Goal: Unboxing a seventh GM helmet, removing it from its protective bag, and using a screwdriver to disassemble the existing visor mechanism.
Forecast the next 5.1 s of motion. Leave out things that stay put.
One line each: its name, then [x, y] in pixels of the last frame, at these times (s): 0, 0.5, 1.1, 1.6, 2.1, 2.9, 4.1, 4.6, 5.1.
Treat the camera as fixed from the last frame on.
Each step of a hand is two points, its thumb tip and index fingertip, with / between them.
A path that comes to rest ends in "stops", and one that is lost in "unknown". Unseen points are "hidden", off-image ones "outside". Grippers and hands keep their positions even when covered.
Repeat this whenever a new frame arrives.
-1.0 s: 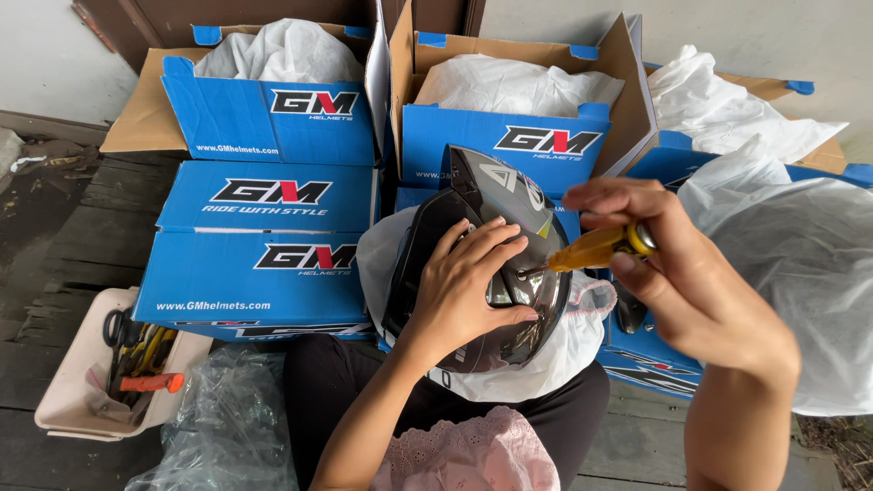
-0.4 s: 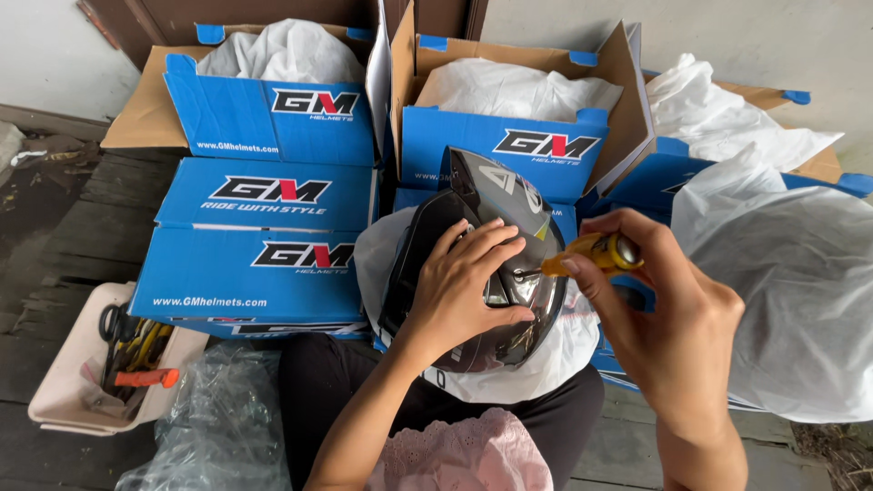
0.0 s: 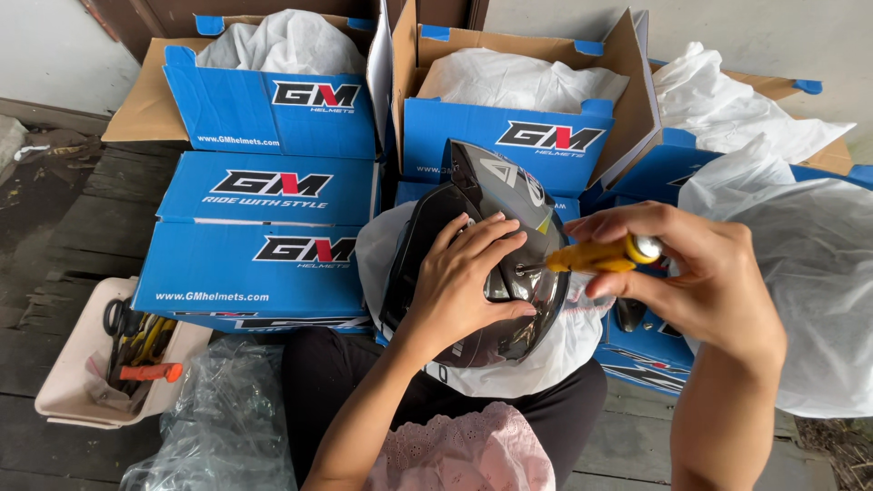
glossy black helmet with visor: [477, 262] [476, 262] [476, 263] [476, 262] [474, 263] [479, 264] [511, 235] [503, 254] [503, 261]
yellow-handled screwdriver: [597, 256] [606, 241] [592, 256] [587, 256] [590, 252] [591, 310] hidden [625, 271] [602, 256]
left hand: [539, 317]/[525, 247] [539, 318]/[524, 249] [539, 317]/[525, 246] [538, 315]/[523, 246] [539, 315]/[522, 246] [474, 247]/[431, 204] [414, 254]/[442, 257] [421, 271]/[419, 265] [401, 252]/[410, 254]
right hand: [588, 302]/[605, 249] [635, 261]/[611, 208] [564, 266]/[628, 238] [575, 274]/[606, 237] [578, 273]/[608, 240] [576, 260]/[571, 256] [600, 238]/[565, 250] [593, 251]/[605, 221] [547, 257]/[597, 214]

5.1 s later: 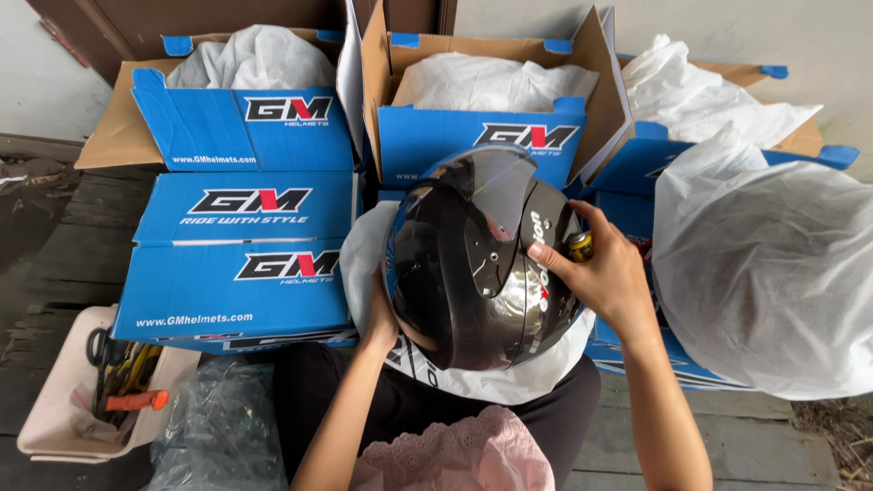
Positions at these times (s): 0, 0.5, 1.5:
yellow-handled screwdriver: [581, 248] [586, 224] [551, 174]
left hand: [384, 257]/[395, 258] [495, 307]/[466, 207] [497, 305]/[480, 252]
right hand: [526, 252]/[574, 206] [541, 219]/[569, 221] [514, 177]/[526, 190]

